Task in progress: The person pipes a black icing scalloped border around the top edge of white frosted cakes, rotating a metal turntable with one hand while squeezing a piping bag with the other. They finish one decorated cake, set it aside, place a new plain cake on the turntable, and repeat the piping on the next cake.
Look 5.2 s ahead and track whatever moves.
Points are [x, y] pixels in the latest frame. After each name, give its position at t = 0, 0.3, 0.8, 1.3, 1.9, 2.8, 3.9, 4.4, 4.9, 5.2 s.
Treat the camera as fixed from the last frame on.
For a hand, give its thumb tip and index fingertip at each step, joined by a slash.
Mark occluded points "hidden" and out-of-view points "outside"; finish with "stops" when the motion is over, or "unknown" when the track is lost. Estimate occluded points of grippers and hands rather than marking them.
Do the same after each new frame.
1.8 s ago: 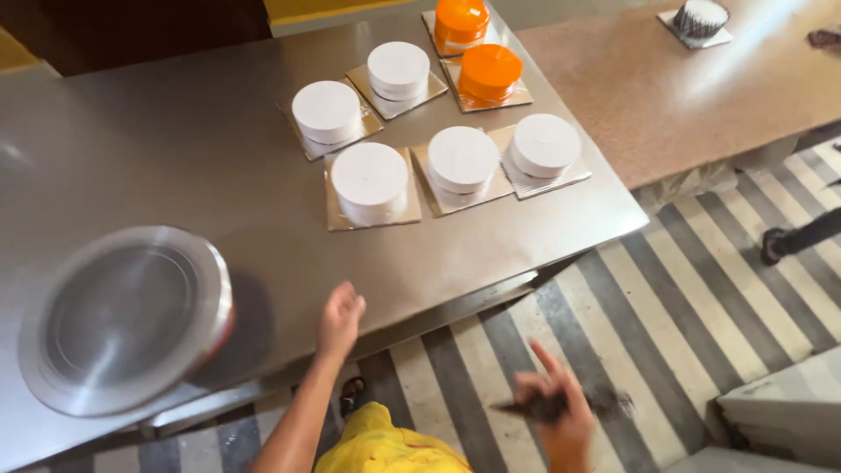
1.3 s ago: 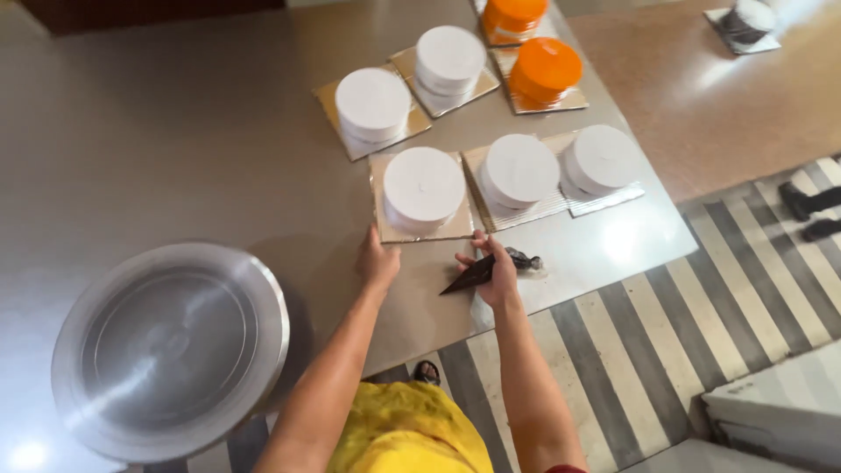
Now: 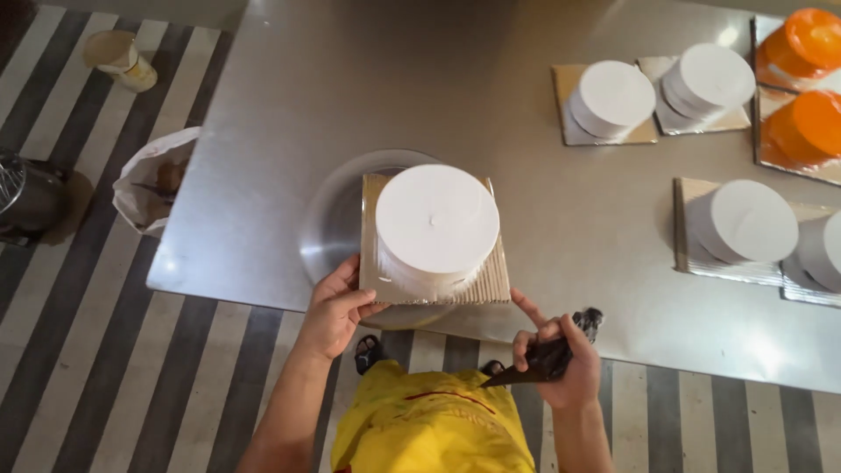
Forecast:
white frosted cake on cardboard base: [436, 230] [387, 223] [372, 217] [330, 215] stops
black icing piping bag: [549, 357] [498, 360] [565, 358] [496, 217] [457, 206] [458, 206] [470, 200] [474, 201] [467, 200] [456, 201]
left hand: [370, 289]/[375, 252] [357, 299]/[339, 237] [349, 303]/[326, 252] [346, 307]/[353, 291] [344, 301]/[351, 286] [333, 295]/[341, 277] [324, 294]/[334, 274] [312, 289]/[321, 266] stops
right hand: [573, 316]/[549, 336] [522, 321]/[496, 334] [609, 329]/[569, 347] [461, 212]/[468, 262] [412, 208]/[423, 251] [413, 213]/[423, 254] [427, 208]/[434, 246] [431, 209]/[439, 246] [424, 212]/[435, 246] [413, 214]/[425, 249]

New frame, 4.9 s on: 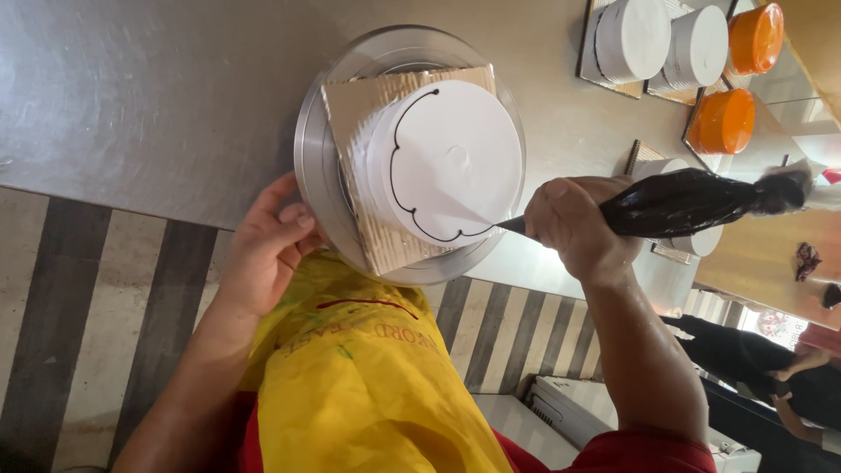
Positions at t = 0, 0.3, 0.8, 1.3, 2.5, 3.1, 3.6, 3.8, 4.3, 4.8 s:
black icing piping bag: [654, 206] [647, 207] [656, 200] [659, 198] [679, 265] [642, 255] [662, 246] [657, 244] [685, 258] [661, 238]
left hand: [303, 218]/[303, 176] [295, 216]/[294, 174] [291, 214]/[293, 176] [289, 214]/[290, 176] [318, 224]/[322, 209] [317, 223]/[324, 202] [300, 224]/[313, 205] [299, 222]/[311, 204] [288, 219]/[300, 198] [285, 221]/[297, 193]
right hand: [563, 187]/[566, 235] [555, 188]/[559, 239] [560, 180]/[560, 227] [566, 177]/[567, 226] [624, 242]/[615, 283] [579, 222]/[577, 274] [616, 204]/[601, 258] [607, 199]/[597, 253] [644, 211]/[628, 258] [613, 192]/[602, 243]

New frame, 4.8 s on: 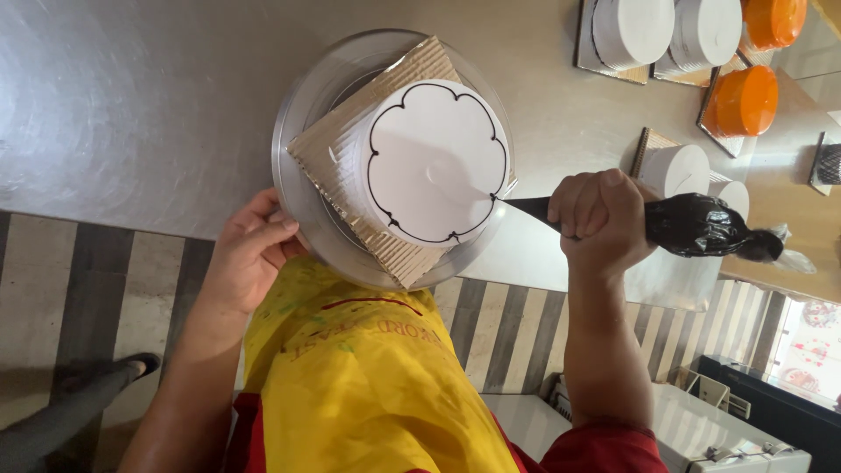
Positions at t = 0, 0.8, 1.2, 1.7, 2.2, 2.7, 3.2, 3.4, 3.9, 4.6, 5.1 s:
white frosted cake on cardboard base: [430, 163] [430, 163] [430, 163] [430, 163] [430, 163] [430, 163] [430, 163] [430, 163] [430, 163] [430, 163] [477, 164]
black icing piping bag: [668, 222] [667, 221] [683, 227] [681, 227] [668, 216] [675, 216] [686, 234] [685, 228] [676, 240] [559, 271] [540, 270]
round metal cake turntable: [393, 159] [392, 162] [389, 165] [392, 163] [393, 162] [391, 161] [391, 164] [386, 165] [382, 164] [347, 161] [382, 136]
left hand: [288, 223]/[299, 195] [275, 216]/[288, 180] [281, 221]/[291, 187] [268, 219]/[275, 169] [282, 224]/[291, 186] [285, 228]/[295, 194] [259, 214]/[272, 170] [285, 230]/[298, 196] [255, 221]/[260, 168] [308, 255]/[238, 214] [356, 246]/[329, 219]
right hand: [615, 176]/[605, 230] [614, 174]/[606, 229] [640, 174]/[628, 223] [630, 178]/[622, 227] [617, 165]/[607, 219] [633, 160]/[617, 215] [649, 180]/[631, 227] [648, 172]/[630, 224] [646, 191]/[625, 230] [527, 249]/[504, 266] [498, 256]/[489, 227]

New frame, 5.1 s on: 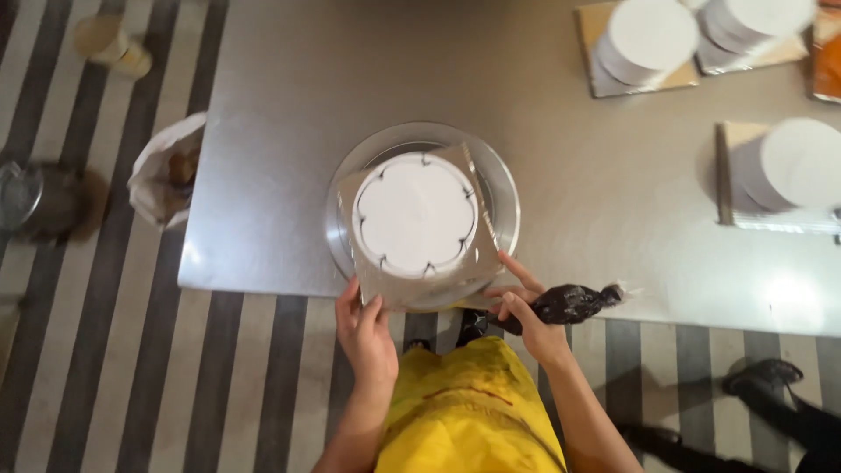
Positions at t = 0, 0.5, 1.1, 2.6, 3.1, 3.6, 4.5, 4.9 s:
white frosted cake on cardboard base: [417, 217] [518, 285] [829, 431] outside outside hidden hidden hidden
white frosted cake on cardboard base: [791, 168] [791, 168] [791, 168] [791, 168] [791, 168] [791, 168] [791, 168] [729, 98]
black icing piping bag: [559, 306] [665, 378] outside hidden hidden hidden [805, 274] [733, 214]
left hand: [374, 299]/[356, 281] [452, 371]/[454, 334] [716, 451]/[737, 437] outside outside [564, 319]/[562, 313] [614, 139]/[600, 105] [606, 152]/[589, 118]
right hand: [507, 296]/[498, 270] [615, 354]/[595, 351] outside unknown

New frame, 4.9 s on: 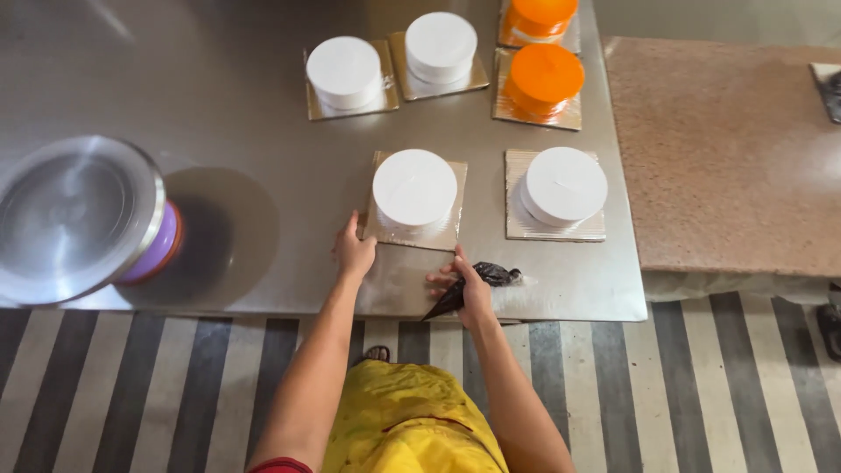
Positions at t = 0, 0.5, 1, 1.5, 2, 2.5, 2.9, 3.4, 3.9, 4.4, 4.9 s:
white frosted cake on cardboard base: [415, 194] [398, 264] [242, 250] [168, 256] [144, 262] [95, 268] [48, 274] stops
black icing piping bag: [470, 285] [482, 349] [397, 356] [306, 337] [276, 336] [271, 398] [143, 316] [77, 278] [70, 278] [66, 278] [93, 279]
round metal cake turntable: [72, 219] [72, 219] [72, 219] [72, 219] [72, 287] [78, 279] stops
left hand: [371, 239]/[353, 212] [350, 316]/[344, 285] [220, 343]/[190, 314] [187, 361]/[180, 332] [131, 344]/[63, 315] [125, 343]/[79, 301] [96, 350]/[99, 309] [93, 349]/[100, 310] [98, 347]/[105, 308] [88, 344]/[101, 309] [83, 341]/[94, 307]
right hand: [462, 258]/[455, 248] [475, 320]/[464, 334] [384, 331]/[371, 357] [267, 337]/[265, 306] [231, 337]/[252, 292] [312, 383]/[268, 375] [140, 271]/[149, 342] [69, 262]/[83, 308] [61, 268]/[80, 310] [57, 271]/[75, 313] [88, 270]/[95, 308]

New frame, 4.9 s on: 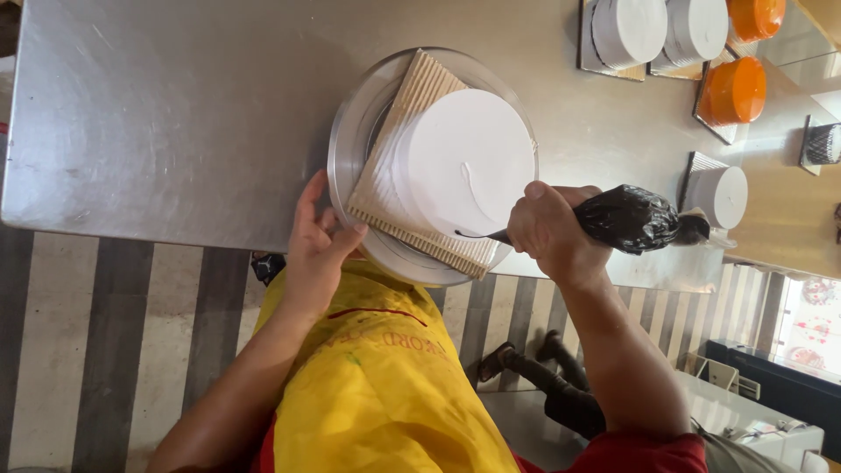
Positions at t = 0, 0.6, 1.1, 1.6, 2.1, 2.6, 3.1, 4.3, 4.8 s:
black icing piping bag: [614, 221] [618, 218] [629, 216] [636, 222] [634, 225] [631, 225] [636, 218] [648, 223] [657, 228]
left hand: [362, 227]/[325, 175] [359, 227]/[341, 184] [348, 227]/[339, 189] [332, 225]/[323, 178] [333, 230]/[327, 180] [344, 239]/[341, 191] [322, 225]/[318, 179] [314, 225]/[313, 183] [312, 224]/[311, 184]
right hand: [539, 188]/[540, 234] [543, 187]/[549, 235] [557, 180]/[553, 220] [562, 187]/[566, 234] [557, 195]/[561, 236] [554, 199]/[568, 245] [556, 186]/[571, 235] [567, 187]/[578, 235] [556, 198]/[567, 229]

